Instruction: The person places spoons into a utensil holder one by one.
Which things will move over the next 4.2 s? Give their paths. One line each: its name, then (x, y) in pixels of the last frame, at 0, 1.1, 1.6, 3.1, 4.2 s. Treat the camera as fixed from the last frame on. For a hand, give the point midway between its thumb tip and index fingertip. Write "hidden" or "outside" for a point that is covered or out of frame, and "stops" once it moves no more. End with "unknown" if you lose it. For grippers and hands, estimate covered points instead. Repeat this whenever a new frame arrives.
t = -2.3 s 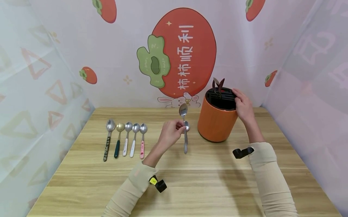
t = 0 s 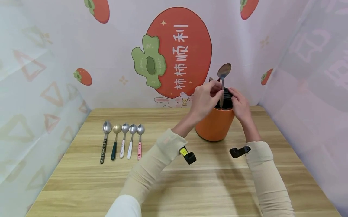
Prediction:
plain steel spoon: (223, 84) (223, 90) (220, 97) stops
left hand: (222, 89) (222, 99) (214, 100) (184, 122) (181, 138)

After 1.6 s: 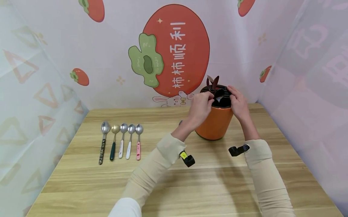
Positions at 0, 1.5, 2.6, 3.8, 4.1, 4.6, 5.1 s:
plain steel spoon: (181, 123) (181, 123) (182, 135) (182, 137) (182, 136) (182, 132) (186, 129)
left hand: (212, 99) (183, 121) (180, 137) (180, 139) (179, 139) (181, 136) (184, 132)

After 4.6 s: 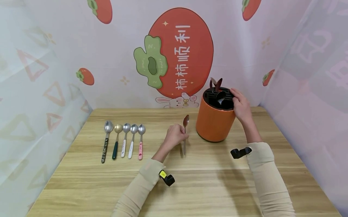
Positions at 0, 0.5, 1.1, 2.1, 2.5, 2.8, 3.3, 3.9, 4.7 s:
plain steel spoon: (185, 133) (188, 130) (193, 126) (202, 117) (211, 111) (219, 103) (227, 89) (228, 90) (233, 98)
left hand: (183, 136) (187, 133) (192, 128) (201, 120) (210, 114) (218, 106) (227, 90) (227, 94) (221, 99)

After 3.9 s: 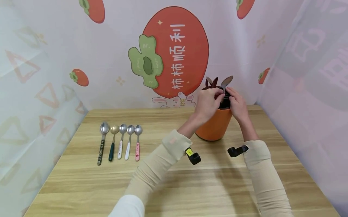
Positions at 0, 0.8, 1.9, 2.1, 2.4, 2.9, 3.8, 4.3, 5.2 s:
plain steel spoon: (223, 89) (229, 97) stops
left hand: (223, 94) (217, 99) (181, 126) (176, 128) (169, 132) (151, 137) (113, 141) (96, 149) (96, 148)

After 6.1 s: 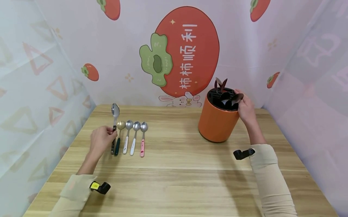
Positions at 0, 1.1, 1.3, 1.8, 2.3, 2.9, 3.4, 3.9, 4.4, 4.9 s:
large spoon with black patterned handle: (114, 129) (138, 122) (144, 121) (159, 116) (176, 108) (197, 92) (214, 77) (218, 82) (216, 85) (216, 103)
left hand: (111, 132) (135, 127) (141, 126) (158, 121) (175, 112) (195, 97) (212, 84) (216, 89) (213, 96) (203, 103)

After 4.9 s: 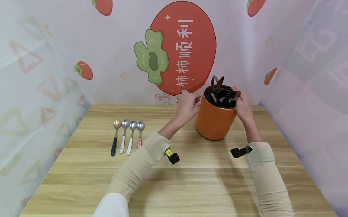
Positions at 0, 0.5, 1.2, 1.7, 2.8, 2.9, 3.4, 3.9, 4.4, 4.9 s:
spoon with pink handle: (140, 137) (140, 137) (140, 137) (140, 137) (139, 137) (140, 138) (141, 136) (146, 131) (156, 126) (168, 120)
left hand: (200, 101) (183, 108) (164, 120) (148, 129) (137, 145) (137, 145) (140, 142) (146, 135) (155, 131) (165, 125)

